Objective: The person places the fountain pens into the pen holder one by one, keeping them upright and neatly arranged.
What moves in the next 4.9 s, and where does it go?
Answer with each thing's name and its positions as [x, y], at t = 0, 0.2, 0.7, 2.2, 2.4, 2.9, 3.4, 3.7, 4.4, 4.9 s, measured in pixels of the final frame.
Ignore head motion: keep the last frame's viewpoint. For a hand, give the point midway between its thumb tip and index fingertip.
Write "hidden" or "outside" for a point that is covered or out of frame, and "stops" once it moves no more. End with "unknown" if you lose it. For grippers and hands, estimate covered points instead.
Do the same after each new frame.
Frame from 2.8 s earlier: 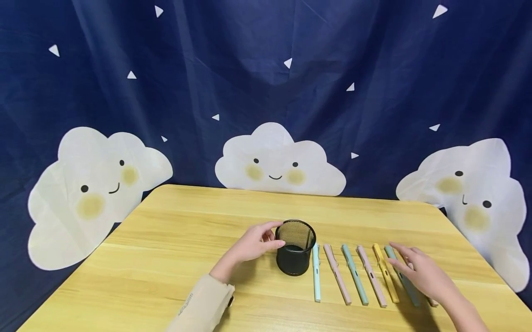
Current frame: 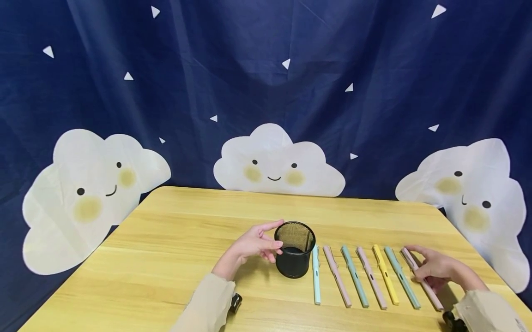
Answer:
pale pink fountain pen: [422, 278] [423, 279] [420, 272] [385, 241] [380, 239] [362, 230] [344, 226] [333, 218] [313, 222] [306, 228]

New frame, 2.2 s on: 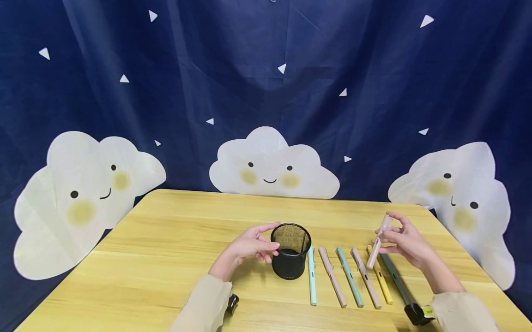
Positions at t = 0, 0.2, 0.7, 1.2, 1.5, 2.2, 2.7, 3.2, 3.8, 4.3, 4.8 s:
pale pink fountain pen: [378, 242] [374, 239] [357, 230] [339, 227] [328, 220] [308, 224] [302, 230] [297, 239] [295, 245] stops
right hand: [385, 224] [380, 222] [364, 213] [347, 208] [339, 204] [320, 209] [309, 211] [303, 215] [298, 220] [297, 220] [307, 218]

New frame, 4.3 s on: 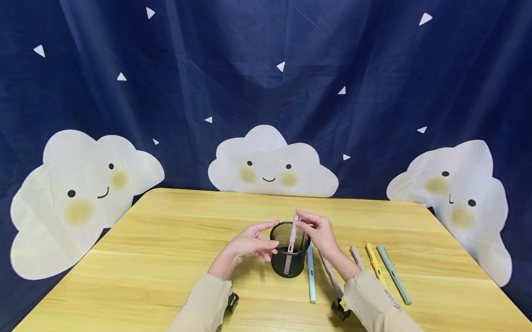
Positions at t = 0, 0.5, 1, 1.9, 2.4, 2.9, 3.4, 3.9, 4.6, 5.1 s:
right hand: [296, 218] [306, 217] [320, 218] [343, 220] [355, 224] [369, 228] [376, 233] [382, 242] [387, 250] [385, 255]

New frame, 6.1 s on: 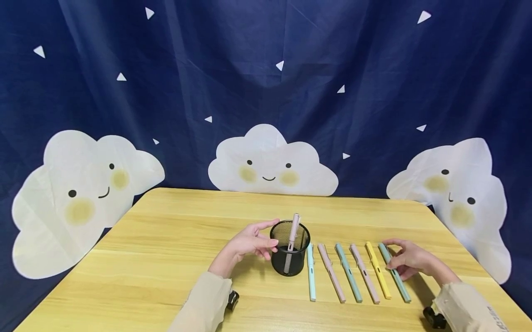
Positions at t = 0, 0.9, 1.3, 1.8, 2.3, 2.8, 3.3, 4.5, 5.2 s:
sage green fountain pen: [395, 272] [395, 266] [393, 261] [386, 255] [381, 251] [372, 243] [359, 240] [330, 224] [317, 218]
right hand: [385, 256] [386, 250] [386, 245] [380, 240] [375, 236] [366, 227] [355, 223] [332, 208] [322, 202]

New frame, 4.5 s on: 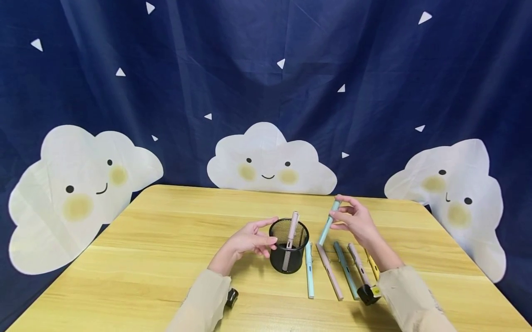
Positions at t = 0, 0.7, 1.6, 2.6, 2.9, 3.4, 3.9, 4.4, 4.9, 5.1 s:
sage green fountain pen: [329, 222] [316, 216] [304, 222] [297, 237] stops
right hand: [332, 206] [321, 201] [307, 207] [300, 215] [300, 216] [306, 214] [314, 214] [321, 217] [331, 221] [336, 222]

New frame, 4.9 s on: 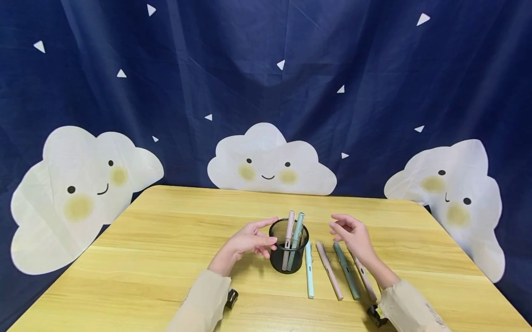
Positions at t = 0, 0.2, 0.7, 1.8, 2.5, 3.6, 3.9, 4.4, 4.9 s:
right hand: [330, 221] [336, 222] [347, 227] [366, 236] [368, 244] [367, 252] stops

